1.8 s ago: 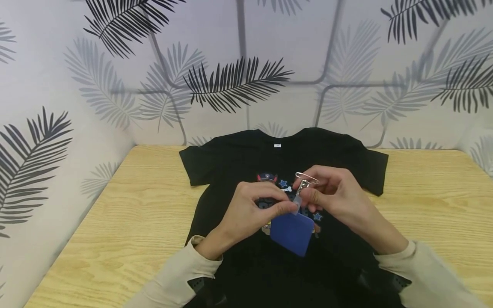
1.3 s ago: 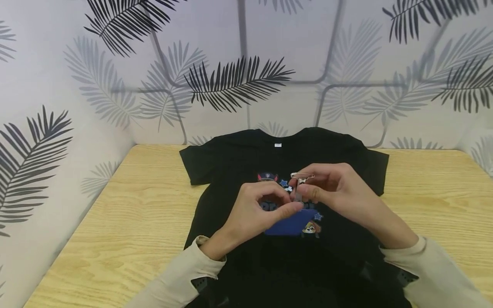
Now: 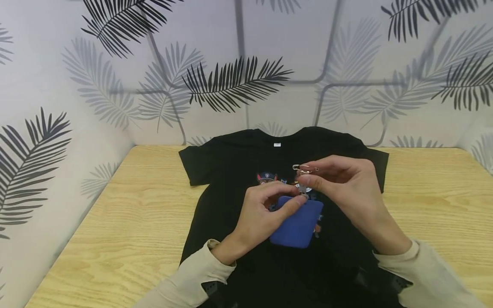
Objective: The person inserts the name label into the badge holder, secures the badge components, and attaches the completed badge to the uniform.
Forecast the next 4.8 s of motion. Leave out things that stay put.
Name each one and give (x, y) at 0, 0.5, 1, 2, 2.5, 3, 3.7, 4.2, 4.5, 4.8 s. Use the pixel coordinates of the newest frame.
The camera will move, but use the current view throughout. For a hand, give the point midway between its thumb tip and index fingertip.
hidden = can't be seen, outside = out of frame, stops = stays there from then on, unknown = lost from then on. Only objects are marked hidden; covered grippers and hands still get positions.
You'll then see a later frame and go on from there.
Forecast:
blue badge holder with metal clip: (297, 223) (297, 230) (296, 231) (292, 230) (298, 233) (298, 230) (306, 218) (302, 230) (304, 234) (310, 247)
left hand: (299, 194) (298, 199) (296, 198) (295, 195) (297, 193) (302, 189) (288, 170) (292, 176) (292, 183) (296, 179)
right hand: (299, 171) (297, 176) (296, 176) (295, 173) (299, 173) (299, 179) (300, 177) (305, 177) (309, 182) (312, 180)

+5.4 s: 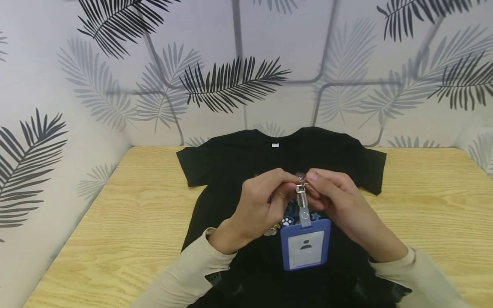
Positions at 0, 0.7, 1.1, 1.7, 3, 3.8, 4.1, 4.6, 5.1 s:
blue badge holder with metal clip: (305, 245) (298, 248) (297, 253) (300, 224) (304, 204) (305, 212) stops
left hand: (295, 181) (291, 181) (290, 180) (287, 162) (294, 163) (299, 168) stops
right hand: (309, 185) (305, 187) (305, 186) (318, 154) (309, 167) (309, 163) (310, 164) (310, 163) (305, 162)

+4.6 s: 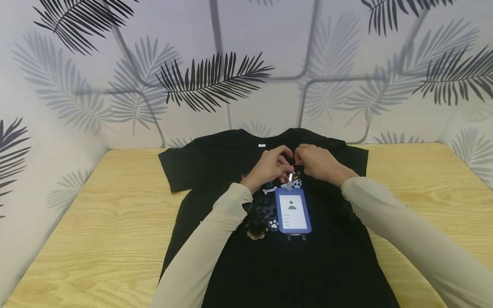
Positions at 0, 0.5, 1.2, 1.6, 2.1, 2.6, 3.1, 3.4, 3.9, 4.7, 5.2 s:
blue badge holder with metal clip: (293, 210) (293, 210) (292, 210) (291, 211) (291, 211) (291, 210) (291, 211) (291, 212) (295, 211) (309, 212) (308, 211)
right hand: (297, 163) (292, 161) (289, 162) (288, 160) (301, 171) (299, 174) (306, 174) (304, 176) (303, 171) stops

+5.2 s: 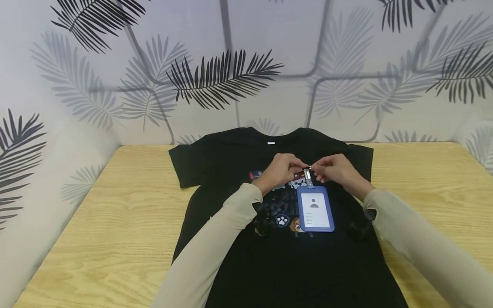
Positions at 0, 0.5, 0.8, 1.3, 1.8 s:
left hand: (300, 167) (299, 167) (299, 165) (286, 160) unknown
right hand: (310, 167) (310, 168) (310, 167) (315, 155) unknown

